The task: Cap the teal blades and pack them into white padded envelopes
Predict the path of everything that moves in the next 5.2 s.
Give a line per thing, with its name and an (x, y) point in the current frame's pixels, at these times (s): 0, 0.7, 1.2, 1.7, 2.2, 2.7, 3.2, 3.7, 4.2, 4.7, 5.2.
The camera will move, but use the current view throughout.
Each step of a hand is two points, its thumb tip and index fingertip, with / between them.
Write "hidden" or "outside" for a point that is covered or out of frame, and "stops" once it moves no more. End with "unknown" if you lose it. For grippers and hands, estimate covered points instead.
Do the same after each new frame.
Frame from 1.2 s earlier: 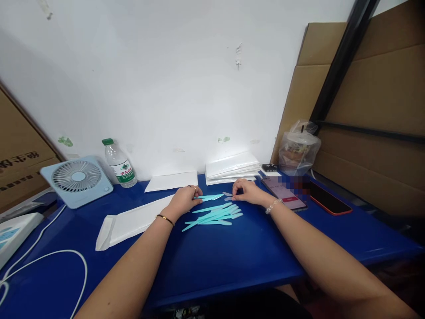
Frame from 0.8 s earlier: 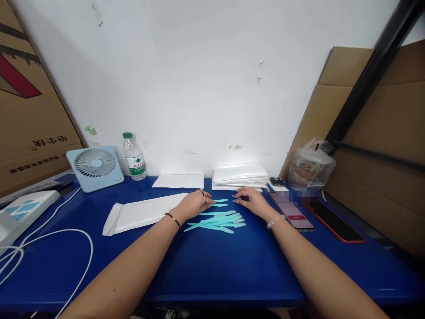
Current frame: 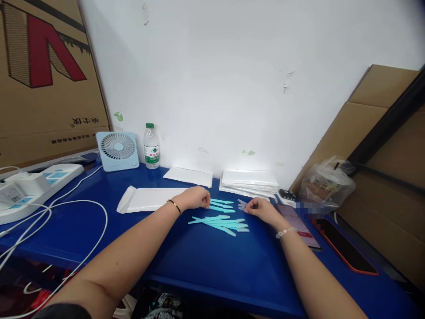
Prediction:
left hand: (208, 209)/(207, 207) (215, 209)/(213, 209) (217, 207)/(218, 195) (223, 200)/(220, 202) (215, 203)/(217, 201) (221, 220)/(218, 216) (214, 205)/(214, 200) (219, 219)/(216, 217) (218, 221)/(218, 215) (211, 204)/(210, 203) (216, 228)/(215, 225)
right hand: (244, 211)/(247, 210) (233, 212)/(236, 214) (239, 216)/(240, 215) (237, 214)/(239, 215) (245, 204)/(244, 205) (238, 224)/(240, 223) (245, 205)/(245, 206) (240, 223)/(242, 222) (245, 206)/(246, 209) (244, 206)/(245, 210) (239, 222)/(239, 223)

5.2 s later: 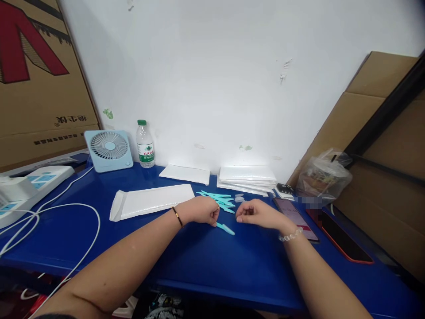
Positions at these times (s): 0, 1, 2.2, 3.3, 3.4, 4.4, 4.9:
left hand: (215, 226)/(213, 222) (220, 195)/(219, 197) (218, 205)/(217, 203) (217, 200)/(215, 201) (218, 202)/(216, 202) (217, 199)/(215, 199) (217, 195)/(216, 196)
right hand: (238, 219)/(238, 220) (245, 192)/(242, 194) (249, 212)/(247, 212) (246, 210)/(243, 210) (243, 211)/(241, 211) (250, 208)/(250, 204) (245, 201)/(244, 198)

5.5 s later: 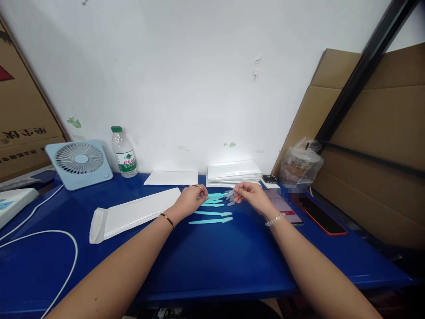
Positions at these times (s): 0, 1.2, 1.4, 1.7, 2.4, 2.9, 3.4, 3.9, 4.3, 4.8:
left hand: (208, 197)/(207, 198) (206, 202)/(204, 204) (207, 201)/(205, 204) (210, 203)/(207, 205) (212, 206)/(209, 206) (208, 202)/(205, 204) (206, 197)/(205, 202) (209, 202)/(208, 203) (204, 200)/(203, 200) (205, 203)/(203, 206)
right hand: (235, 189)/(235, 192) (231, 197)/(233, 198) (230, 197)/(233, 200) (227, 198)/(229, 201) (232, 196)/(233, 199) (236, 199)/(235, 201) (231, 196)/(230, 198) stops

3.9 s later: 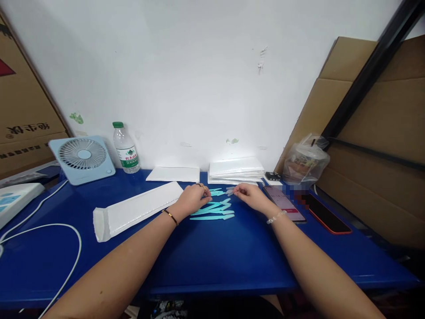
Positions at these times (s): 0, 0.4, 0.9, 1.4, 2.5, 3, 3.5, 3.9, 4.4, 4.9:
left hand: (210, 199)/(209, 200) (205, 197)/(204, 197) (206, 200)/(204, 203) (209, 197)/(206, 199) (204, 196)/(204, 195) (201, 195)/(201, 196) (201, 194)/(200, 196) (205, 198)/(203, 199) (202, 195)/(202, 195) (202, 194)/(201, 195)
right hand: (236, 194)/(234, 196) (235, 195)/(232, 196) (232, 194)/(232, 196) (226, 198)/(225, 200) (232, 194)/(229, 194) (235, 191)/(235, 192) (234, 192)/(234, 193) (230, 198)/(230, 197) (232, 191)/(231, 193) (232, 191)/(231, 194)

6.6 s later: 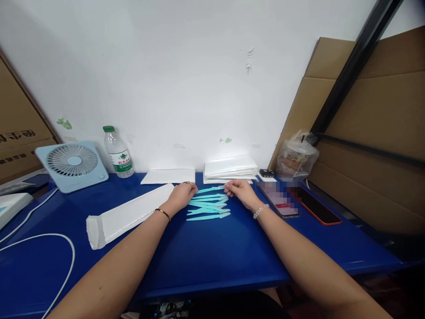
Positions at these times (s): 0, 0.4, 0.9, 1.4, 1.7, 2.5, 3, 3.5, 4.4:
bunch of teal blades: (209, 206) (209, 206) (213, 204) (215, 207) (213, 203) (219, 188) (224, 191) (230, 190) (247, 182)
white padded envelope with open flap: (131, 214) (131, 214) (131, 214) (131, 214) (131, 214) (131, 214) (156, 203) (186, 177) (197, 197)
left hand: (197, 189)/(197, 194) (206, 204)/(203, 190) (206, 208)/(208, 205) (209, 213)/(209, 207) (210, 211)/(210, 201) (203, 202)/(196, 175) (168, 179)/(165, 176) (169, 160)/(154, 158) (201, 206)/(202, 192)
right hand: (225, 185)/(225, 188) (222, 190)/(222, 193) (221, 209)/(216, 205) (220, 212)/(217, 206) (216, 189)/(216, 198) (212, 190)/(210, 190) (218, 185)/(217, 186) (218, 187)/(231, 194) (249, 168)/(248, 174)

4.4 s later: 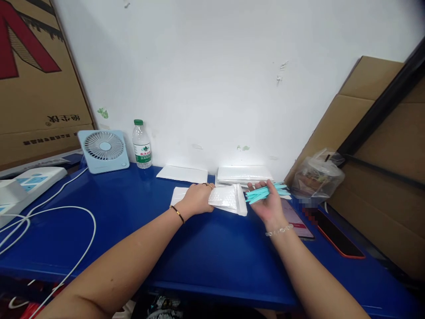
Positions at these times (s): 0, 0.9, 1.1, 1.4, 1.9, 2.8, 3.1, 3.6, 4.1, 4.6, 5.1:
bunch of teal blades: (264, 192) (265, 190) (261, 186) (251, 164) (235, 160) hidden hidden hidden hidden hidden hidden
white padded envelope with open flap: (211, 198) (220, 197) (223, 199) (215, 191) (211, 188) (220, 189) (206, 207) (244, 169) stops
flat white padded envelope: (183, 174) (183, 174) (183, 174) (183, 174) (183, 174) (183, 174) (183, 174) (183, 174) (181, 174) (190, 179) (201, 181)
left hand: (212, 207)/(215, 194) (224, 213)/(225, 196) (227, 213)/(228, 196) (227, 197)/(224, 182) (222, 187)/(219, 170) (223, 185)/(226, 183) (224, 191)/(230, 193) (194, 175)/(201, 178) (184, 177)/(183, 178) (187, 167)/(188, 171) (204, 170)/(196, 164)
right hand: (266, 178)/(264, 184) (268, 177)/(257, 182) (247, 179)/(238, 179) (237, 161)/(234, 158) (228, 141)/(223, 146) (240, 142)/(239, 136) (243, 176)/(234, 166) (264, 167)/(265, 169) (199, 185)/(199, 175) (215, 188)/(207, 183) (220, 220)/(221, 188)

